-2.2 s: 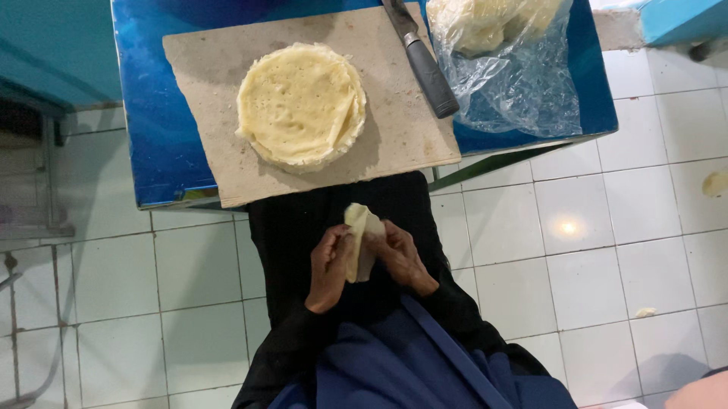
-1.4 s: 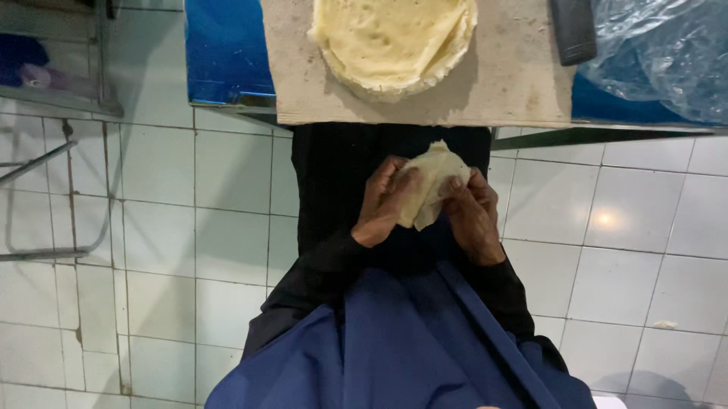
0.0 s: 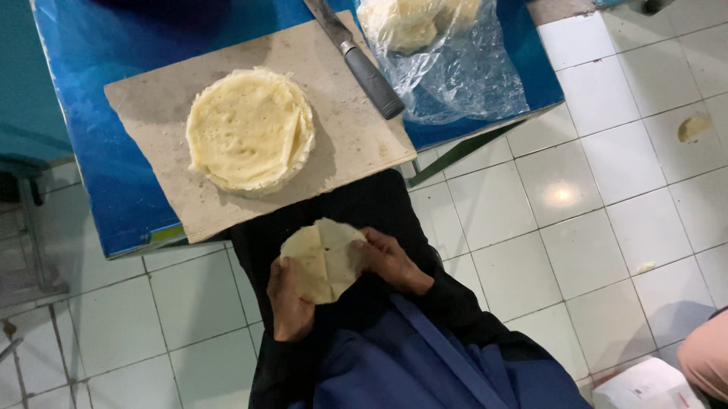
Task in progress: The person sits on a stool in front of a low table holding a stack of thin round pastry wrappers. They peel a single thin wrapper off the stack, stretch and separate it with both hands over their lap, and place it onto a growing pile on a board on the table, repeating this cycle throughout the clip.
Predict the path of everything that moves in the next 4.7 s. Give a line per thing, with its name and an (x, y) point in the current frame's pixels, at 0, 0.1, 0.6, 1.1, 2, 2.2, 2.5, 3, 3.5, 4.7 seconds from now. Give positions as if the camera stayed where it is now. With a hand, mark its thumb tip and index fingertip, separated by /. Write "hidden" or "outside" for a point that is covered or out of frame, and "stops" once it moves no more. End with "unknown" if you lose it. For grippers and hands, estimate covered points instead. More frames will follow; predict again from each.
thin round pastry wrapper: (322, 260) (315, 264) (282, 276) (278, 281) (283, 280) (283, 280) (285, 280) (287, 278) (287, 277) (329, 261)
left hand: (284, 262)/(297, 252) (277, 267)/(291, 256) (252, 278)/(263, 266) (267, 294)/(251, 272) (253, 278)/(262, 268) (255, 280)/(262, 268) (255, 275)/(262, 270) (255, 274)/(264, 270) (255, 275)/(266, 268) (300, 259)/(309, 249)
right hand: (358, 244)/(347, 243) (356, 255)/(345, 248) (450, 229)/(437, 225) (557, 213)/(535, 215) (508, 111)/(539, 66) (501, 108)/(512, 72) (492, 131)/(529, 89) (410, 74)/(437, 33) (325, 14)/outside (348, 238)/(346, 210)

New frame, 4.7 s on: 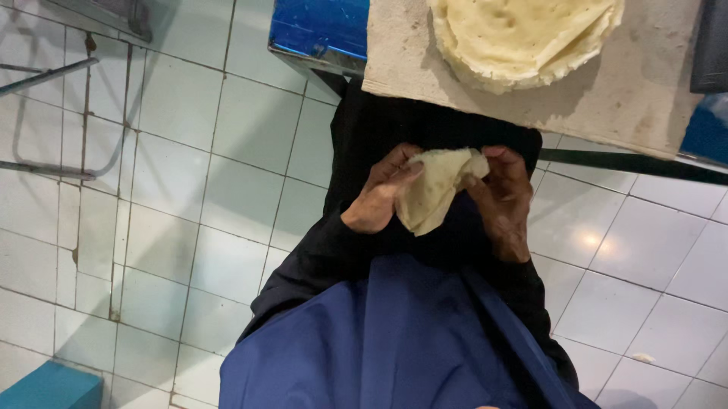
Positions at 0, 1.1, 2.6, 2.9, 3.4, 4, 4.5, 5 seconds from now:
thin round pastry wrapper: (436, 186) (459, 186) (463, 185) (464, 184) (462, 185) (468, 191) (480, 190) (485, 182)
left hand: (415, 167)/(426, 163) (445, 183)/(442, 174) (444, 180)/(440, 172) (444, 177)/(442, 168) (438, 181)/(438, 168) (465, 193)/(457, 179) (476, 190)/(469, 174) (482, 180)/(481, 165)
right hand: (466, 177)/(486, 148) (472, 193)/(510, 154) (470, 197)/(505, 160) (485, 190)/(505, 156) (477, 189)/(507, 160) (481, 195)/(504, 171) (485, 192)/(511, 169) (503, 187)/(526, 163)

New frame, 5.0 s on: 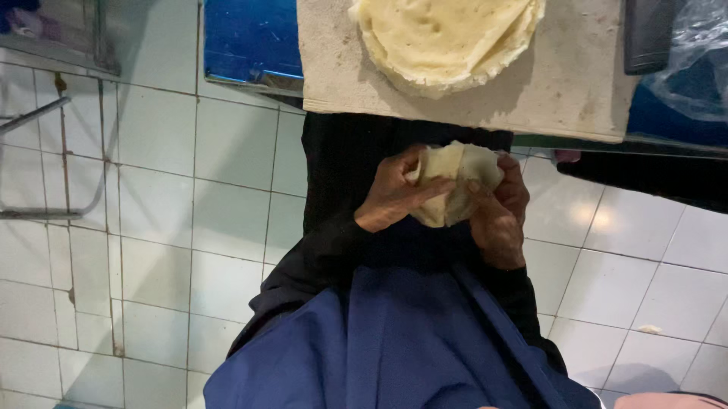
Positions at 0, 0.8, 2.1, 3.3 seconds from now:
thin round pastry wrapper: (450, 182) (434, 186) (337, 201) (337, 216)
thin crumpled pastry wrapper: hidden (469, 187) (466, 199) (449, 236)
left hand: (449, 179)/(448, 163) (432, 177)/(435, 171) (337, 192)/(315, 165) (444, 235)/(446, 224)
right hand: (472, 184)/(492, 157) (463, 180)/(475, 158) (470, 194)/(473, 170) (461, 248)/(472, 225)

